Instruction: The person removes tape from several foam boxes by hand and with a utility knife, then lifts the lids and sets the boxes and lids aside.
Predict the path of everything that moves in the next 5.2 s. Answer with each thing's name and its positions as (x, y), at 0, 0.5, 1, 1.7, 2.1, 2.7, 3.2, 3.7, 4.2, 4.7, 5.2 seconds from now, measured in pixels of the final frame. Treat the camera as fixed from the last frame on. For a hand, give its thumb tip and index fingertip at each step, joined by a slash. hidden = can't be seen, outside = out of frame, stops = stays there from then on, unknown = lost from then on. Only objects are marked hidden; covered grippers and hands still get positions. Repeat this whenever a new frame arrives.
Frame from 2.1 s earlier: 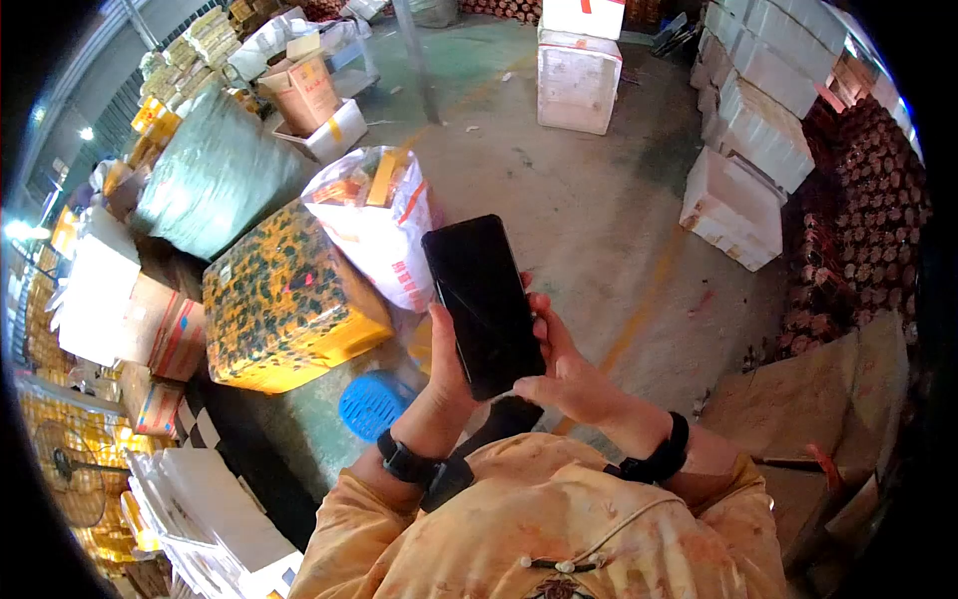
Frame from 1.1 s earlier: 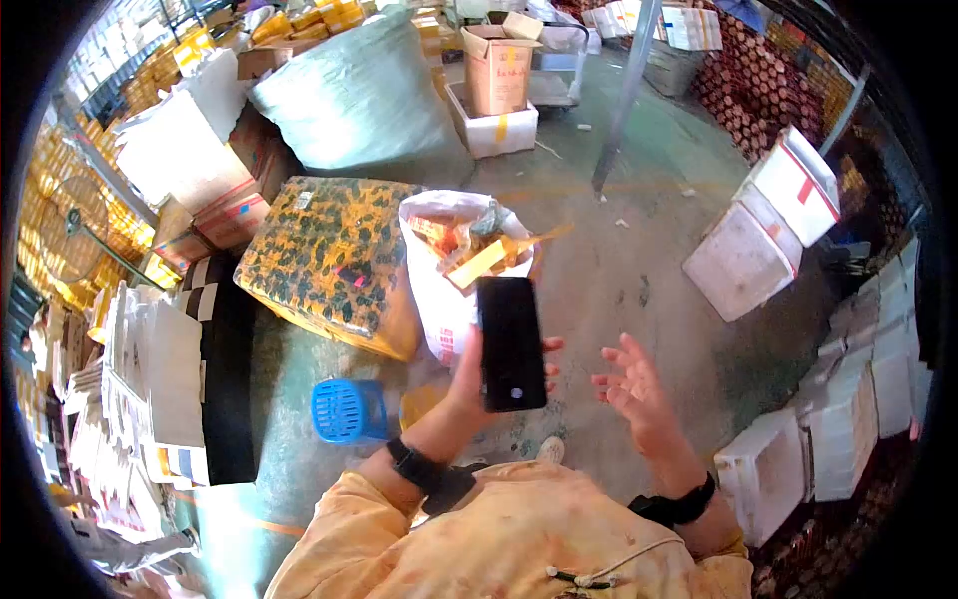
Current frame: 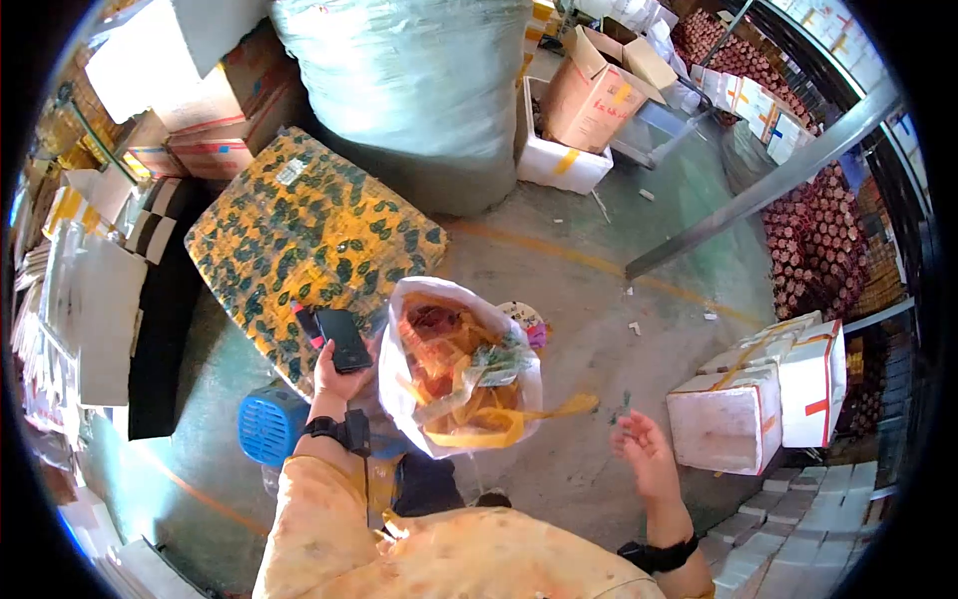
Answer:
black smartphone: (343, 340) (358, 302) (358, 302) hidden hidden hidden hidden hidden hidden hidden hidden
open white foam box: (810, 383) (810, 383) (810, 383) (810, 383) (810, 383) (810, 383) (810, 379) (802, 378) (806, 352) (792, 385) (799, 390)
red and yellow packing tape: (819, 406) (819, 406) (819, 406) (819, 406) (819, 406) (819, 406) (819, 406) (822, 410) (845, 416) stops
left hand: (329, 339)/(353, 334) (354, 348)/(354, 341) (445, 350)/(446, 335) (726, 501)/(735, 494) (786, 441)/(791, 438) (802, 446)/(804, 443) (802, 412)/(803, 407) (806, 445)/(804, 440) (851, 459)/(861, 442) (836, 468)/(842, 454) (835, 481)/(843, 463)
right hand: (627, 445)/(633, 415) (642, 442)/(648, 418) (719, 489)/(719, 484) (797, 544)/(799, 540) (811, 529)/(810, 527) (823, 489)/(828, 487) (828, 431)/(837, 424) (826, 425)/(828, 420) (828, 453)/(829, 443) (817, 452)/(815, 448) (850, 423)/(852, 420)

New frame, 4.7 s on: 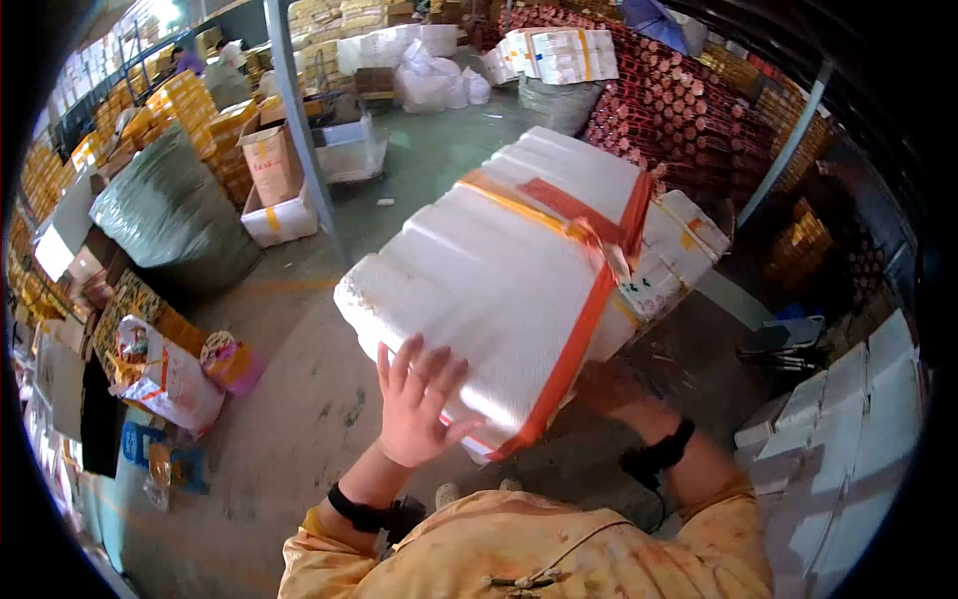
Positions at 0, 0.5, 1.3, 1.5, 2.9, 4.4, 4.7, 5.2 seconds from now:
open white foam box: (501, 292) (512, 292) (505, 301) (503, 306) (511, 307) (528, 311) stops
red and yellow packing tape: (596, 262) (608, 265) (617, 287) (615, 299) (622, 282) (717, 330) (725, 313) (705, 315)
left hand: (484, 418)/(459, 365) (498, 465)/(478, 393) (433, 451)/(431, 402) (429, 451)/(430, 402) (598, 383)/(612, 333) (634, 359)/(655, 336) (556, 355)/(581, 321) (571, 368)/(590, 333)
right hand: (571, 389)/(565, 380) (613, 275)/(628, 266) (639, 258)/(633, 243) (654, 267)/(657, 219) (655, 263)/(648, 266) (742, 333)/(741, 335) (764, 291)/(758, 285) (722, 328)/(725, 309)

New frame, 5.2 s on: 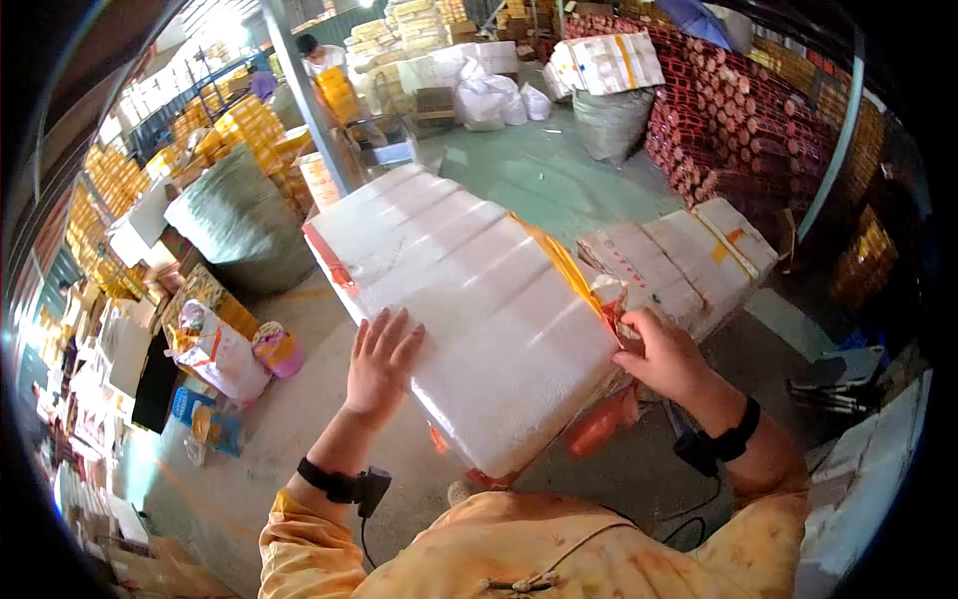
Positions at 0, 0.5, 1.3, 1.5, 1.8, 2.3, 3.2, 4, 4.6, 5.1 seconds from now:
open white foam box: (472, 317) (484, 319) (509, 309) (490, 308) (474, 316) (506, 311) (506, 289) (329, 277) (299, 314) (352, 363)
red and yellow packing tape: (611, 329) (685, 293) (612, 465) (553, 497) (538, 448) (713, 531) (579, 437) (667, 374) (669, 308) (545, 347)
left hand: (406, 358)/(420, 328) (398, 364)/(413, 337) (465, 313)/(468, 283) (458, 327)/(461, 295) (462, 327)/(464, 296) (448, 312)/(461, 280) (523, 455)/(505, 402) (235, 389)/(246, 362) (165, 414)/(183, 380) (201, 407)/(235, 372)
right hand: (622, 347)/(629, 323) (721, 291)/(724, 295) (617, 447)/(628, 421) (548, 435)/(539, 406) (557, 439)/(564, 435) (732, 542)/(738, 546) (574, 431)/(570, 425) (681, 371)/(679, 361) (666, 295)/(686, 258) (537, 290)/(533, 292)

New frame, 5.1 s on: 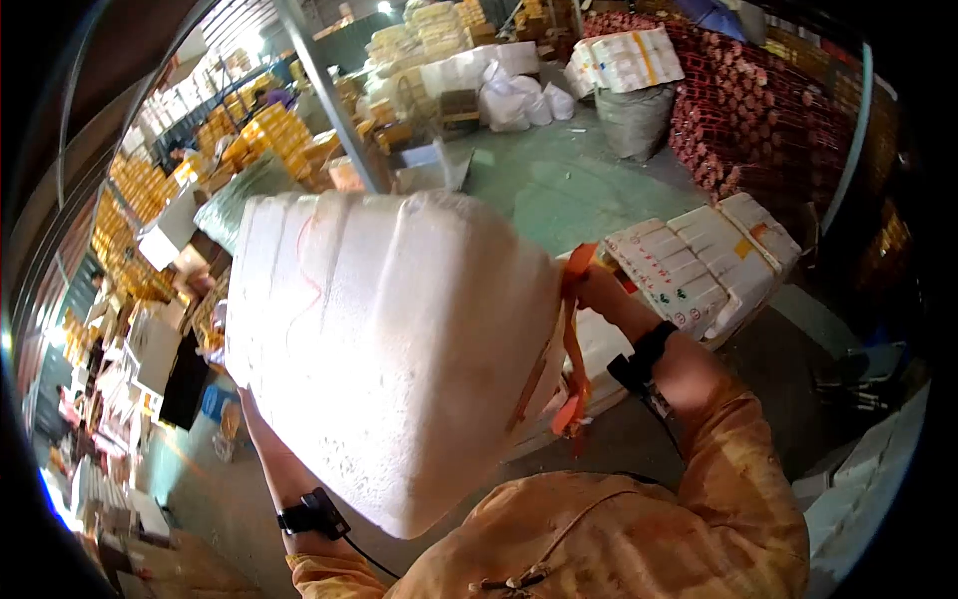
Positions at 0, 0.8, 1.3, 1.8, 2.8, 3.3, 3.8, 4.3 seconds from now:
open white foam box: (389, 352) (367, 308) (344, 351) (302, 480) (253, 583) (209, 553) (176, 506) (173, 476)
red and yellow packing tape: (573, 337) (525, 396) (644, 300) (470, 432) (296, 523) (230, 496) (205, 469) (201, 455)
left hand: (240, 393)/(274, 361) (364, 388)/(345, 382) (264, 443)/(266, 429) (253, 590)/(257, 578) outside outside (171, 569)/(174, 562) (161, 531)/(164, 527)
right hand: (565, 282)/(561, 285) (550, 410)/(541, 410) (662, 280)/(651, 259) (467, 404)/(433, 385) (278, 507)/(254, 501) (223, 477)/(210, 480) (199, 454)/(196, 455) (198, 436)/(190, 433)

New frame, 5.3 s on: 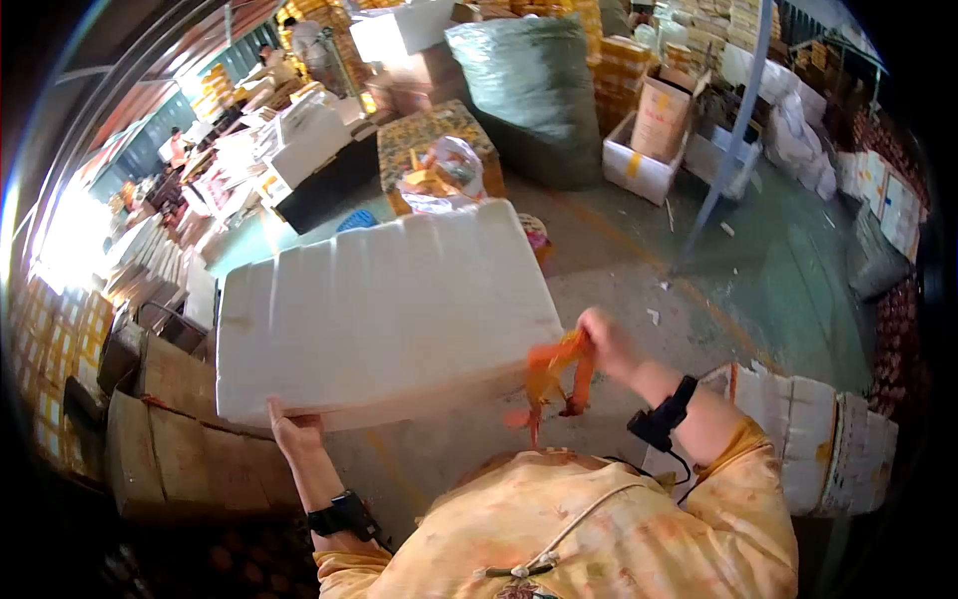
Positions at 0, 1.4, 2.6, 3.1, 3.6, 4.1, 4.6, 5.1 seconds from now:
open white foam box: (386, 314) (394, 229) (473, 293) (393, 285) (384, 311) (320, 355) (281, 473) outside
red and yellow packing tape: (557, 371) (459, 330) (479, 365) (729, 377) (535, 341) (500, 254) (469, 259) (362, 414)
left hand: (269, 396)/(277, 385) (341, 282)/(372, 261) (436, 292)/(436, 283) (312, 323)/(325, 318) (295, 358)/(308, 352) (257, 441)/(262, 426) (296, 553)/(289, 543) outside
right hand: (578, 340)/(581, 332) (469, 291)/(455, 269) (495, 328)/(496, 327) (779, 390)/(783, 391) (546, 323)/(534, 303) (528, 214)/(527, 212) (456, 229)/(461, 227) (343, 397)/(340, 398)

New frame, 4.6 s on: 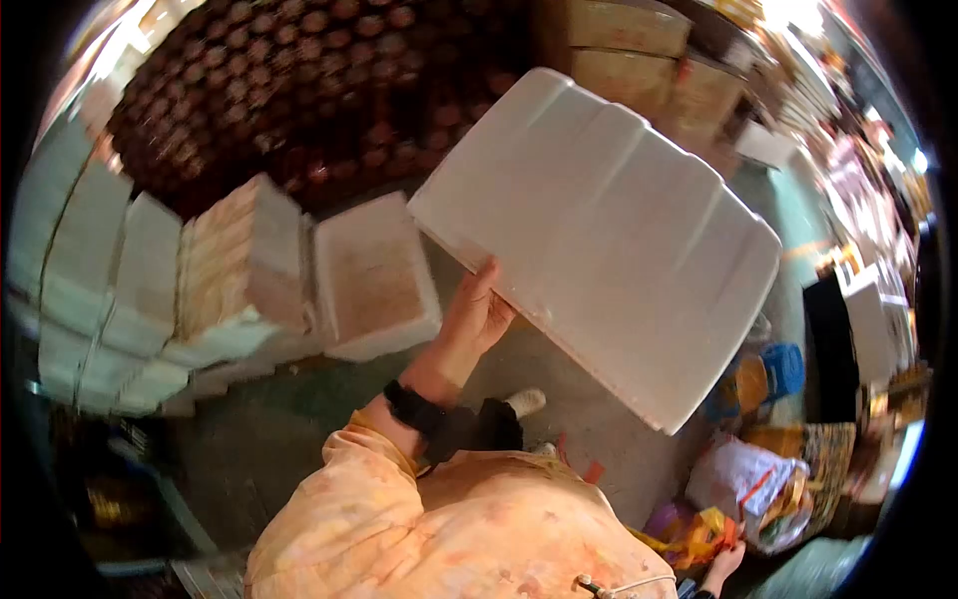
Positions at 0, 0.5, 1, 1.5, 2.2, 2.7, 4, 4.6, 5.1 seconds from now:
open white foam box: (599, 240) (331, 203) (185, 235) (180, 267) (182, 293) (182, 293) hidden hidden hidden
red and yellow packing tape: (700, 535) (632, 382) (490, 274) (340, 191) (169, 325) (218, 449) outside (450, 507) (517, 380)
left hand: (490, 257)/(507, 242) (292, 378)/(281, 344) (184, 340)/(183, 326) (156, 322)/(155, 314) (166, 333)/(144, 306) (228, 473)/(220, 466) outside (479, 511)/(475, 504) (555, 359)/(548, 371)
right hand: (732, 538)/(729, 542) (660, 372)/(661, 372) (527, 237)/(522, 245) (356, 160)/(347, 153) (183, 300)/(173, 307) (222, 432)/(210, 454) (337, 598)/outside (355, 562)/(358, 563) (353, 594)/(371, 597)

